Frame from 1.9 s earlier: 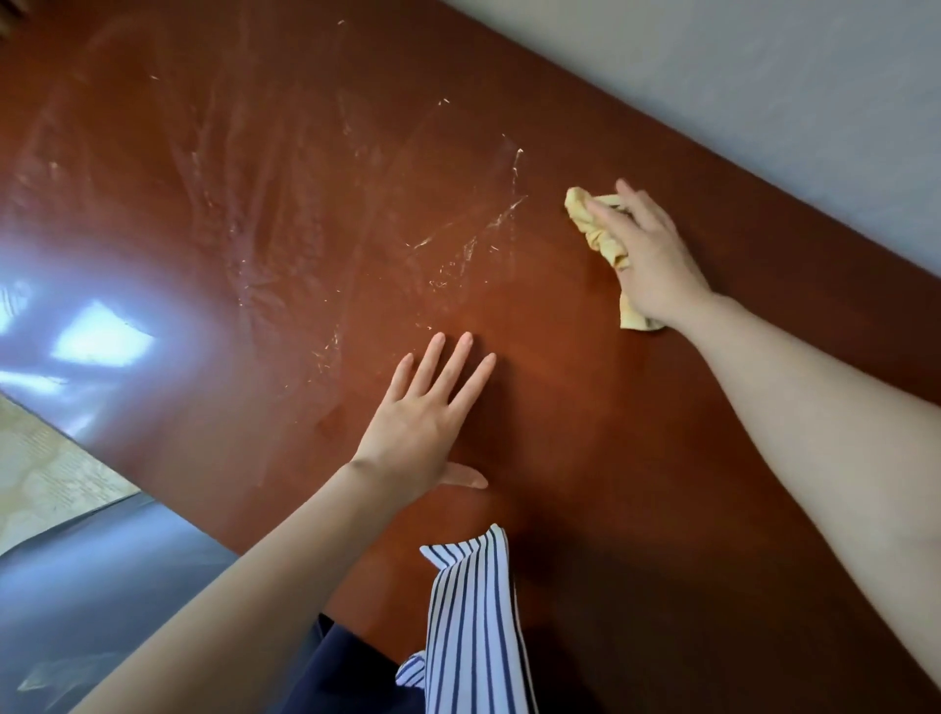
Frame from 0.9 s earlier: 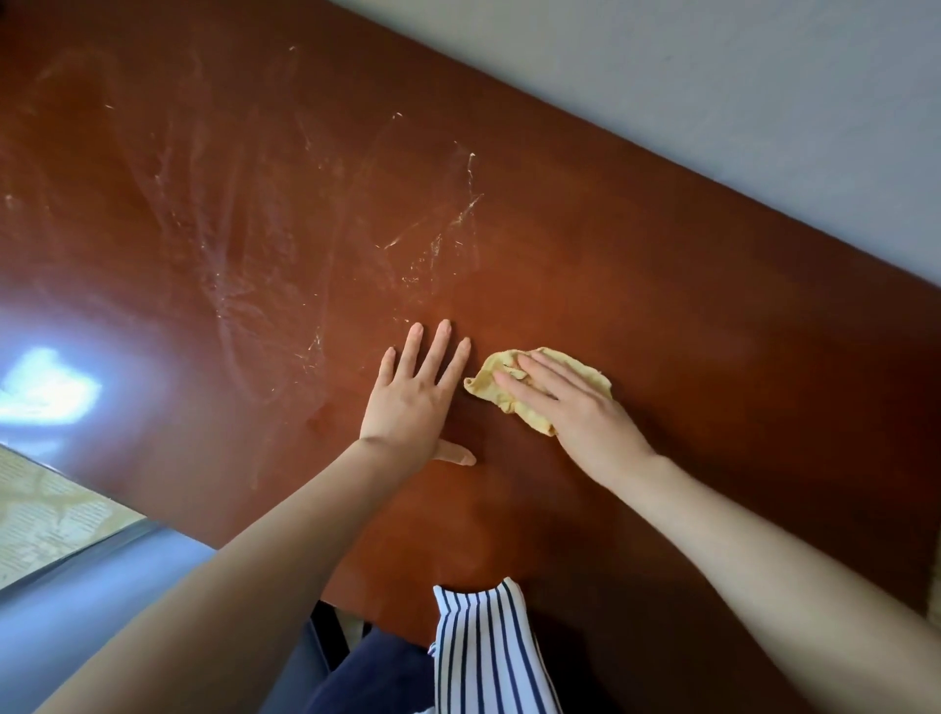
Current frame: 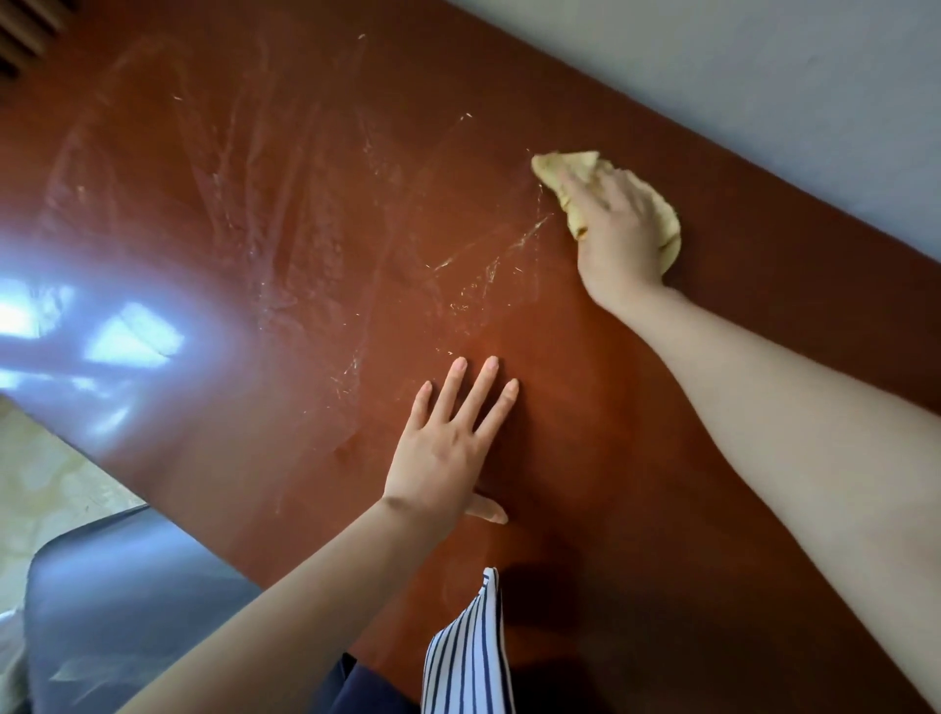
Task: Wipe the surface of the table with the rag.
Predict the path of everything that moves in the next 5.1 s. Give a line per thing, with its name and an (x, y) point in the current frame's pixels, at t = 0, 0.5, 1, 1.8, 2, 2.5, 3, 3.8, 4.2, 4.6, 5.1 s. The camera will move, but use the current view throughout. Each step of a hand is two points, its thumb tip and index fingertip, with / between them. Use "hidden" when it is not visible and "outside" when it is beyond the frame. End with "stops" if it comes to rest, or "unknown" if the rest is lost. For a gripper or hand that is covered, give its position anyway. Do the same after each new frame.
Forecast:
yellow cleaning rag: (609, 208) (607, 388) (667, 232) (674, 380) (638, 467) (728, 249) (553, 157) (655, 308) (725, 185) (692, 297) (573, 460)
left hand: (508, 511)/(513, 374) (507, 509)/(512, 371) (506, 515)/(512, 380) (511, 512)/(513, 377) (509, 512)/(511, 377) (512, 513)/(513, 377) (505, 519)/(511, 379) (506, 512)/(512, 377) (505, 516)/(510, 379) (510, 513)/(514, 376) (547, 500)/(523, 448)
right hand: (602, 222)/(570, 162) (646, 406)/(558, 379) (715, 248)/(661, 208) (676, 410)/(623, 352) (618, 508)/(577, 461) (761, 286)/(731, 224) (560, 159)/(526, 115) (695, 313)/(643, 268) (749, 200)/(730, 146) (696, 326)/(676, 259) (541, 508)/(570, 423)

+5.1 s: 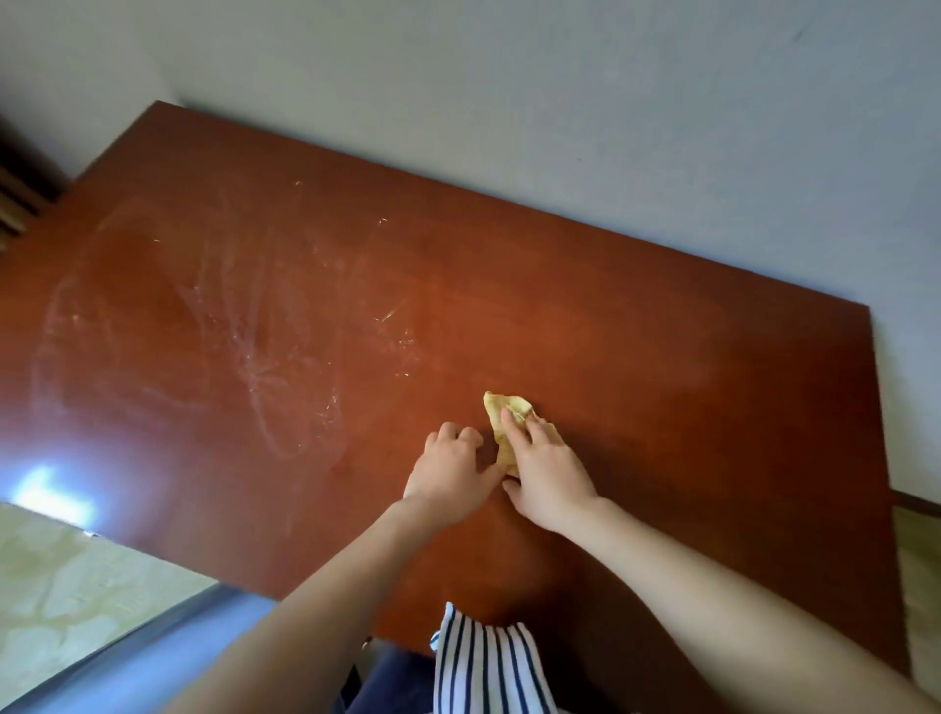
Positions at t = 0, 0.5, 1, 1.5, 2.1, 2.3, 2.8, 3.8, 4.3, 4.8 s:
yellow cleaning rag: (515, 427) (497, 504) (482, 488) (573, 389) (505, 431) (489, 390) (444, 274) (472, 305) (408, 311) (463, 409)
left hand: (502, 454)/(478, 430) (471, 480)/(474, 479) (440, 433)/(447, 444) (438, 468)/(440, 446) (427, 558)/(426, 451) (432, 519)/(427, 447) (427, 514)/(424, 449) (418, 500)/(424, 442) (417, 492)/(424, 440) (372, 445)/(390, 441)
right hand: (502, 471)/(505, 400) (530, 496)/(510, 448) (524, 430)/(482, 424) (568, 389)/(582, 356) (497, 487)/(469, 445) (487, 437)/(455, 402) (415, 295)/(403, 267) (467, 334)/(443, 306) (395, 339)/(368, 315) (462, 446)/(421, 422)

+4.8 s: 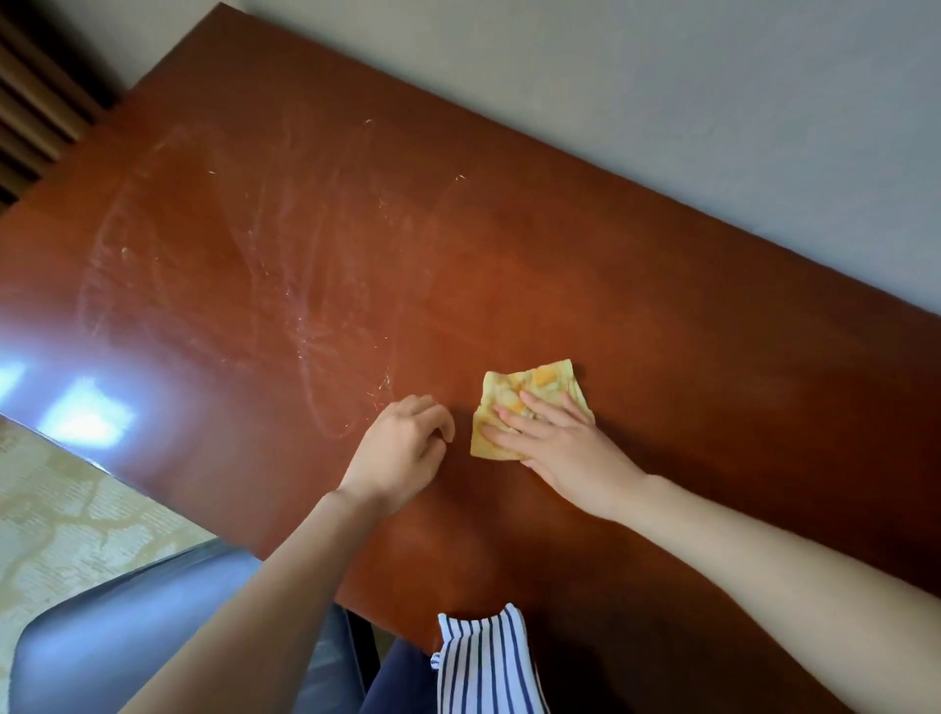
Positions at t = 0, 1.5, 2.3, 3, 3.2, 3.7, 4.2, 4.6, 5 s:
yellow cleaning rag: (529, 411) (546, 178) (651, 278) (636, 195) (619, 244) (574, 443) (640, 302) (672, 278) (606, 380)
left hand: (428, 438)/(446, 435) (506, 425)/(503, 293) (504, 426)/(501, 298) (506, 426)/(501, 297) (505, 424)/(500, 296) (505, 427)/(500, 299) (503, 427)/(500, 298) (502, 439)/(496, 324) (424, 558)/(394, 438)
right hand: (522, 450)/(481, 417) (524, 200)/(504, 166) (629, 310)/(621, 270) (610, 209)/(603, 175) (594, 270)/(580, 232) (559, 486)/(527, 463) (625, 338)/(603, 301) (637, 287)/(634, 255) (576, 402)/(562, 364)

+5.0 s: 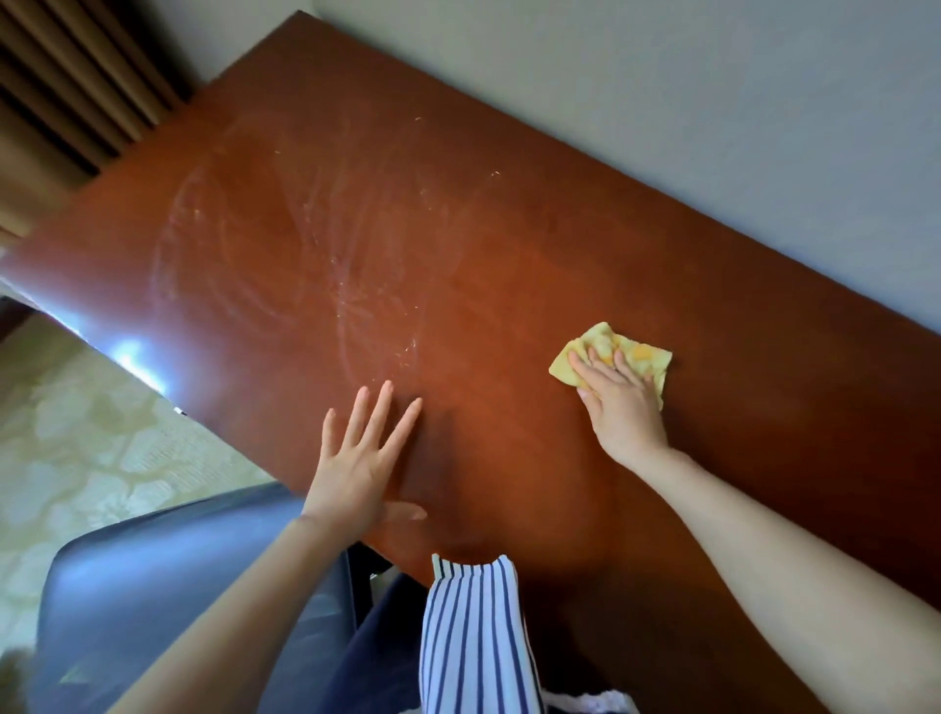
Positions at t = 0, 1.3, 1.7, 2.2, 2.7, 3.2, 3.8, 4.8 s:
yellow cleaning rag: (612, 365) (342, 497) (347, 481) (552, 469) (547, 451) (530, 421) (522, 313) (494, 297)
left hand: (428, 509)/(412, 393) (295, 532)/(264, 467) (300, 532)/(251, 475) (386, 509)/(297, 430) (386, 518)/(301, 432) (362, 460)/(309, 463) (380, 280)/(378, 279) (379, 295)/(403, 265)
right hand: (582, 384)/(572, 348) (328, 538)/(289, 511) (336, 520)/(295, 495) (530, 504)/(514, 455) (527, 480)/(504, 435) (515, 448)/(488, 406) (497, 331)/(501, 290) (490, 322)/(464, 281)

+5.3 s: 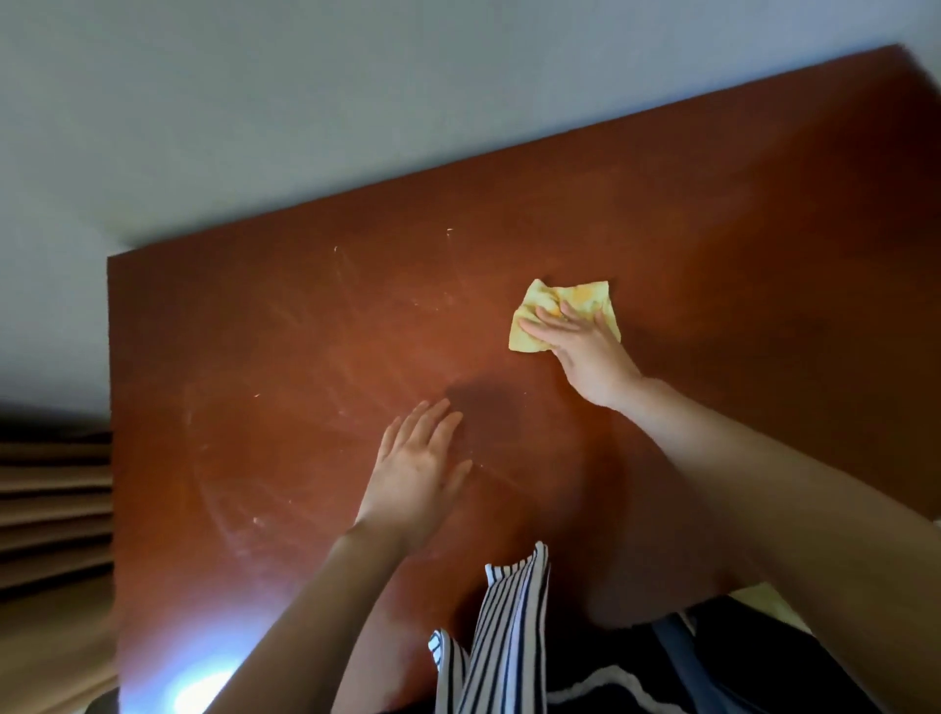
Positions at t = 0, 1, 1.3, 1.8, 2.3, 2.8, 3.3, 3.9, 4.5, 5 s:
yellow cleaning rag: (565, 317) (620, 472) (656, 362) (592, 464) (586, 600) (707, 499) (553, 431) (550, 534) (531, 323) (498, 449)
left hand: (470, 449)/(460, 399) (463, 567)/(481, 473) (473, 574)/(493, 486) (453, 597)/(487, 482) (447, 606)/(488, 486) (447, 606)/(488, 491) (403, 578)/(393, 473) (425, 536)/(391, 425) stops
right hand: (561, 340)/(524, 312) (631, 507)/(585, 452) (652, 383)/(620, 347) (571, 481)/(554, 431) (589, 635)/(544, 580) (693, 517)/(675, 471) (530, 449)/(513, 405) (595, 582)/(520, 552) (521, 346)/(488, 312) (509, 480)/(450, 461)

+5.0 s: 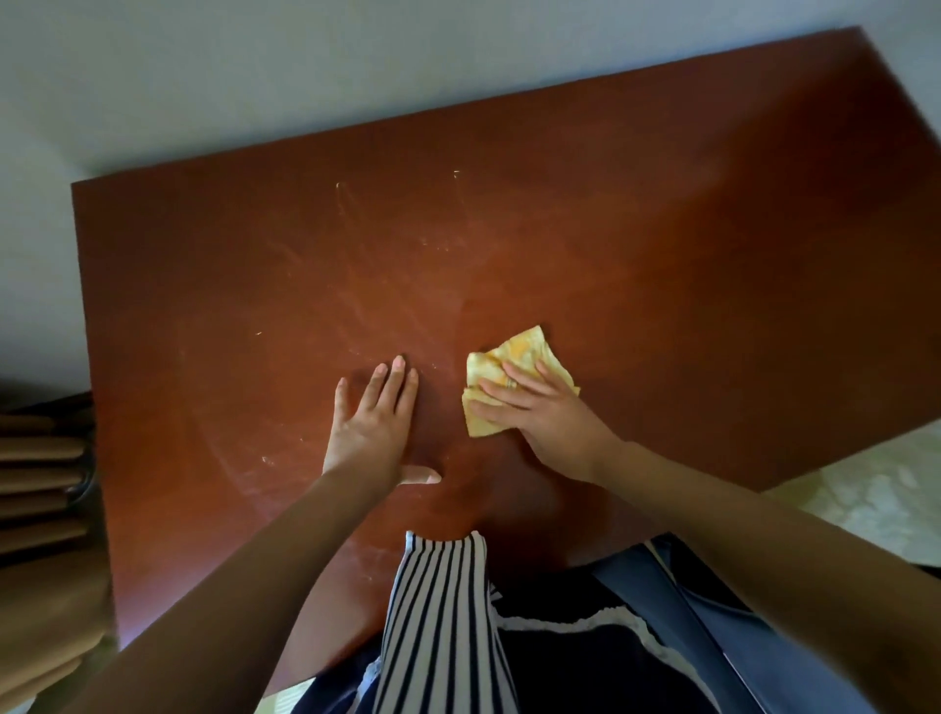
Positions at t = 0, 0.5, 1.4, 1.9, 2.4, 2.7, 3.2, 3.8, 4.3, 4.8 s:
yellow cleaning rag: (516, 381) (524, 403) (486, 291) (506, 304) (493, 160) (452, 222) (493, 283) (494, 121) (473, 216) (513, 231)
left hand: (444, 471)/(408, 362) (447, 448)/(413, 357) (425, 368)/(410, 327) (423, 336)/(360, 258) stops
right hand: (526, 411)/(469, 394) (559, 416)/(500, 424) (496, 318)/(448, 293) (527, 327)/(474, 312) (490, 184)/(459, 142) (456, 253)/(411, 225) (510, 306)/(461, 292) (486, 139)/(463, 114) (461, 250)/(435, 218) (495, 259)/(482, 227)

